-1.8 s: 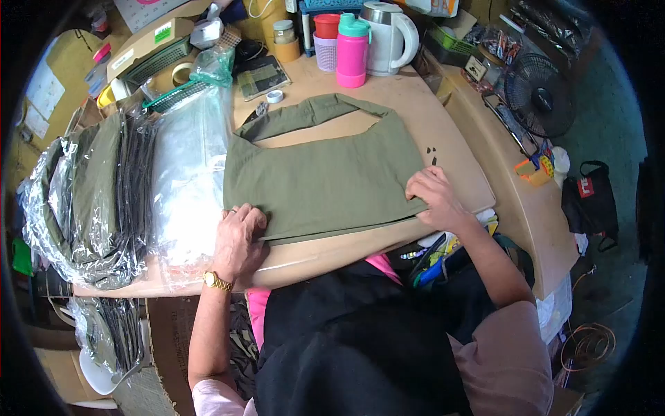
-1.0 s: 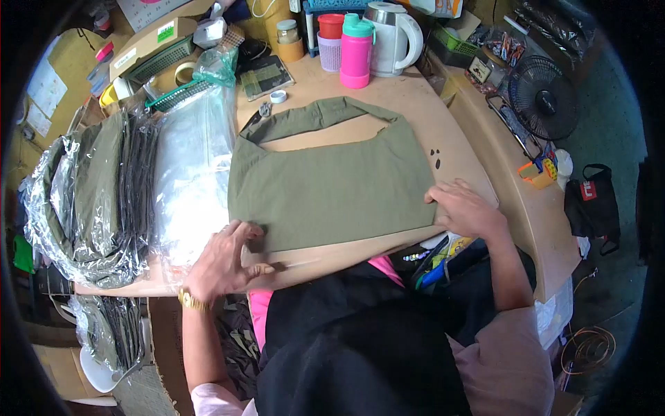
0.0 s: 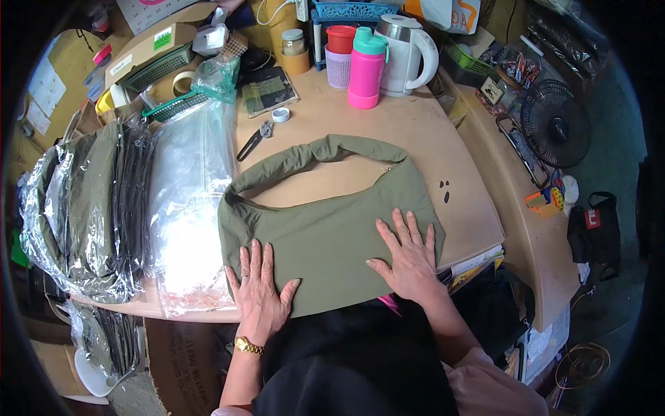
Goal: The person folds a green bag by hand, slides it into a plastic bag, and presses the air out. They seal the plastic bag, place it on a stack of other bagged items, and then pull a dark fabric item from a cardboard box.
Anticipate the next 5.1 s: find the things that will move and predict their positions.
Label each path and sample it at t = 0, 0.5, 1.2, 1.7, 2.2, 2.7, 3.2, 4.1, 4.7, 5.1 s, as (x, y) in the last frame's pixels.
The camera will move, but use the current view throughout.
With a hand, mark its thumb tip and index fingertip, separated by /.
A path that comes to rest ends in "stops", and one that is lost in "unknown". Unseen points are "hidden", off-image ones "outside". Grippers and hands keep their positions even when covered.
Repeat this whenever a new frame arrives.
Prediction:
olive green fabric shoulder bag: (330, 239) (326, 242) (324, 240) (328, 234) (318, 237) (313, 236) (318, 235) (327, 237) (337, 238) (328, 240)
left hand: (296, 278)/(265, 245) (228, 197)/(225, 189) (232, 200)/(228, 188) (296, 162)/(317, 166) (299, 179)/(315, 181) (278, 178)/(284, 160) (250, 176)/(264, 146) (306, 168)/(329, 178) (256, 177)/(239, 157) (233, 192)/(232, 181)
right hand: (372, 257)/(385, 217) (400, 161)/(401, 149) (406, 166)/(408, 160) (402, 164)/(407, 160) (350, 184)/(347, 161) (341, 171)/(338, 169) (385, 144)/(356, 147) (421, 139)/(387, 127) (394, 169)/(404, 147) (399, 165)/(403, 153)

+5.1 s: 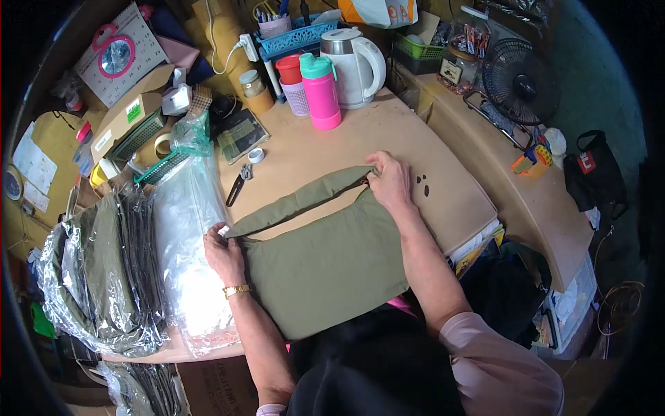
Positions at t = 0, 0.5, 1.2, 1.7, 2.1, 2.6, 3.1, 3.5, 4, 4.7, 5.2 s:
olive green fabric shoulder bag: (320, 260) (320, 258) (318, 260) (314, 263) (312, 258) (337, 257) (342, 228) (342, 216) (336, 228) stops
left hand: (227, 236)/(224, 226) (225, 240)/(223, 240) (219, 238)/(215, 238) (225, 234)/(220, 225) (225, 228)/(221, 226) (290, 293)/(269, 276) (327, 318)/(315, 302) (291, 287)/(273, 269) (321, 291)/(313, 284) (326, 287)/(326, 292) (316, 293)/(320, 287)
right hand: (369, 174)/(370, 162) (381, 168)/(378, 159) (376, 161)/(381, 159) (278, 219)/(270, 204) (278, 209)/(277, 205) (272, 174)/(256, 161) (337, 213)/(325, 191) (282, 250)/(302, 245) (280, 228)/(306, 246) (326, 272)/(347, 274) (322, 280)/(335, 279)

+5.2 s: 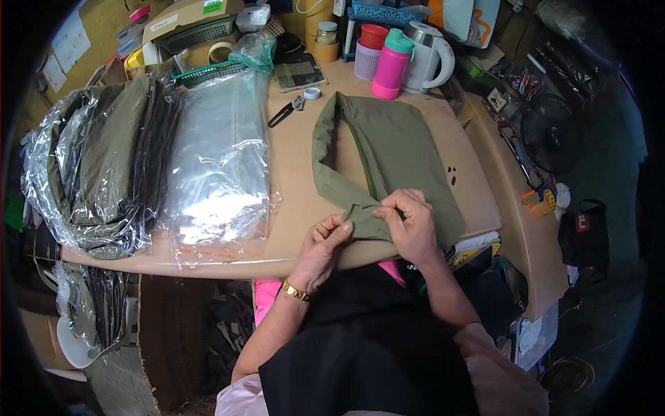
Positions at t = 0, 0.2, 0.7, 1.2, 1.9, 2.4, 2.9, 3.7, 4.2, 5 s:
olive green fabric shoulder bag: (397, 168) (394, 171) (390, 176) (390, 186) (379, 204) (354, 169) (363, 239) (359, 165) (367, 190) (353, 187)
left hand: (351, 224)/(355, 221) (336, 212)/(341, 202) (332, 216)/(340, 207) (327, 213)/(332, 207) (293, 195)/(306, 184) (357, 223)/(342, 196) (287, 151)/(283, 126) (276, 234)/(288, 180) (258, 227)/(266, 216) (308, 145)/(303, 130)
right hand: (375, 206)/(386, 210) (366, 223)/(378, 222) (360, 222)/(367, 221) (351, 178)/(336, 162) (359, 169)/(350, 145) (379, 180)/(382, 154) (420, 164)/(427, 147) (433, 202)/(429, 176) (460, 193)/(453, 188) (387, 127)/(390, 112)

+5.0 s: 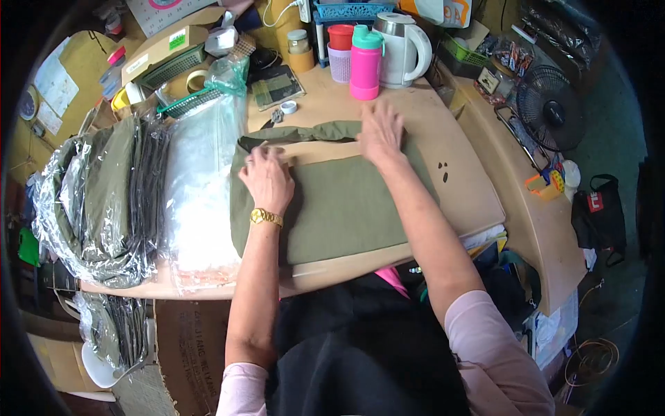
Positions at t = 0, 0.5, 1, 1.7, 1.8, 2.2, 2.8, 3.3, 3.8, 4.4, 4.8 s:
olive green fabric shoulder bag: (335, 200) (329, 193) (331, 218) (332, 207) (334, 210) (333, 204) (319, 211) (327, 213) (326, 209) (325, 207) (319, 205)
left hand: (282, 165)/(276, 151) (246, 150)/(242, 149) (247, 167)/(246, 159) (337, 217)/(316, 183) (337, 219)/(315, 184) (330, 212)/(299, 177) (260, 278)/(256, 271) (292, 229)/(288, 195) (317, 205)/(287, 172) (313, 200)/(289, 172) (224, 264)/(207, 244)
right hand: (364, 132)/(364, 115) (393, 124)/(394, 113) (380, 132)/(379, 124) (375, 132)/(383, 112) (359, 176)/(362, 145) (364, 191)/(369, 158) (363, 197)/(369, 163) (332, 215)/(332, 173) (327, 220)/(326, 182) (334, 220)/(325, 184) (328, 208)/(319, 181)

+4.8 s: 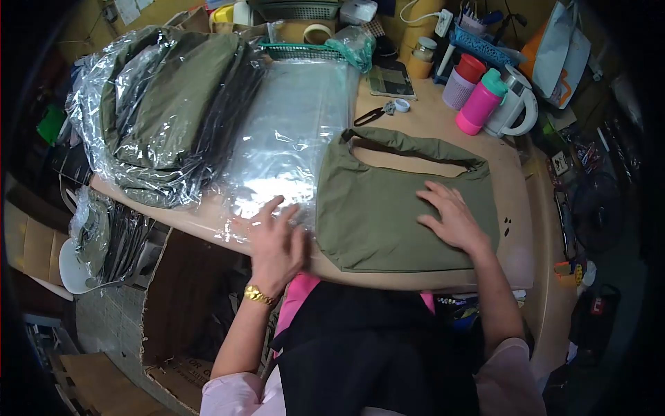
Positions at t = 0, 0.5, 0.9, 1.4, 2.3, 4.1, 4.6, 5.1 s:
olive green fabric shoulder bag: (403, 210) (416, 203) stops
clear plastic bag: (286, 151) (286, 134) (294, 144) (289, 137) (288, 134) hidden (301, 285) (377, 274)
left hand: (304, 231)/(294, 202) (268, 221)/(270, 209) (281, 180)/(271, 159) (265, 154)/(263, 144) (253, 174)/(257, 155) unknown
right hand: (422, 218)/(422, 190) (261, 187)/(266, 184) (277, 270)/(269, 260) (283, 206)/(282, 184) (266, 206)/(256, 178) unknown

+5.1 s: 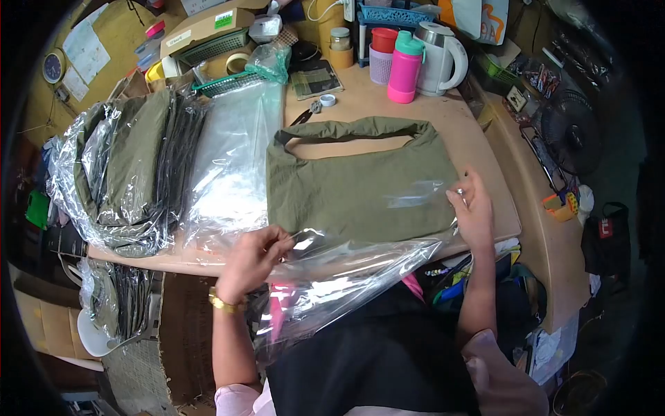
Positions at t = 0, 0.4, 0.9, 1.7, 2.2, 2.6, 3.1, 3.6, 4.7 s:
clear plastic bag: (348, 265) (357, 281) (362, 269) (345, 278) (346, 279) (345, 281) (331, 277) (313, 284) (343, 255)
left hand: (293, 243)/(290, 245) (319, 242)/(313, 238) (311, 214)/(318, 244) (315, 225)/(312, 235) (327, 236)/(319, 250) (322, 234)/(322, 247) (262, 223)/(275, 237) (247, 210)/(244, 236) (270, 233)/(275, 232)
right hand: (452, 186)/(453, 172) (335, 241)/(338, 232) (313, 247)/(331, 251) (338, 226)/(345, 225) (337, 223)/(345, 230) (337, 228)/(340, 235) (341, 285)/(352, 276) (403, 310)/(400, 293) (471, 168)/(457, 184)

